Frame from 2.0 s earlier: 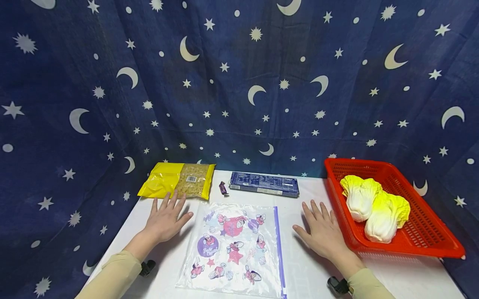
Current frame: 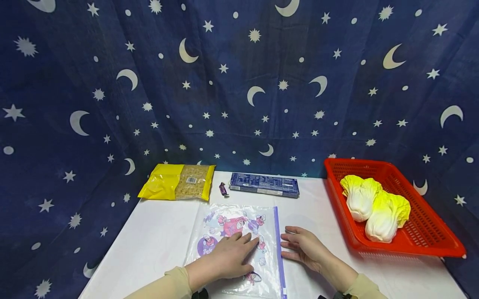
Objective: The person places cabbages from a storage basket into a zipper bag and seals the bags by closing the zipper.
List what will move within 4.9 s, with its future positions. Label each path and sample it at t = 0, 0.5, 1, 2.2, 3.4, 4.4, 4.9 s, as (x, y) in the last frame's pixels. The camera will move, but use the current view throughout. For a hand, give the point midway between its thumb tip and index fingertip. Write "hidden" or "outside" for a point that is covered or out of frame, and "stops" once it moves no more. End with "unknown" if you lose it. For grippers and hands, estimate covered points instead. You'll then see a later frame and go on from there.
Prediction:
clear printed zipper bag with purple zip: (234, 249) (234, 249) (236, 248) (236, 248) (232, 246) (234, 243) (238, 239)
left hand: (259, 256) (261, 247) (268, 241) (265, 229) (266, 230) (264, 228) (258, 224)
right hand: (288, 234) (286, 237) (285, 238) (278, 234) (270, 229) (273, 226) (280, 226)

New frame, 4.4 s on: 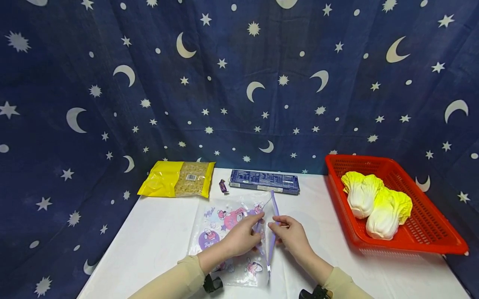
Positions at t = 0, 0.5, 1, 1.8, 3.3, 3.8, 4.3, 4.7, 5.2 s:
clear printed zipper bag with purple zip: (234, 241) (238, 237) (245, 236) stops
left hand: (264, 226) (258, 222) (251, 215) stops
right hand: (273, 224) (280, 224) (288, 219) (291, 213) (285, 214) stops

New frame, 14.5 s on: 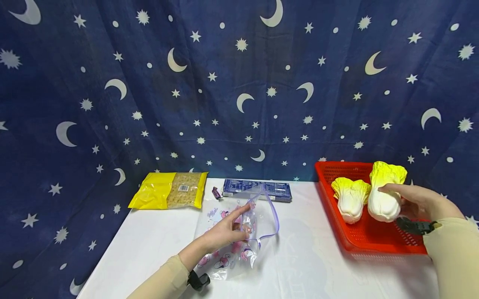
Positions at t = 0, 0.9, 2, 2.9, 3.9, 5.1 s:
yellow and white napa cabbage: (371, 198) (352, 173) (292, 180) (274, 199) (270, 209) (269, 216)

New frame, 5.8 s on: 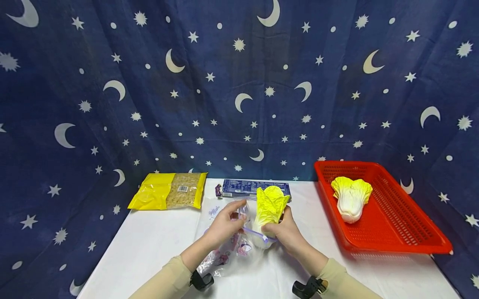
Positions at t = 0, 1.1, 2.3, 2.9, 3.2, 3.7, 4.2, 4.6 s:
yellow and white napa cabbage: (268, 217) (267, 219) (269, 219) (267, 220) (263, 221) (260, 224) (258, 224) (254, 225)
right hand: (271, 218) (267, 220) (269, 219) (266, 220) (263, 220) (262, 221) (261, 224) (257, 224)

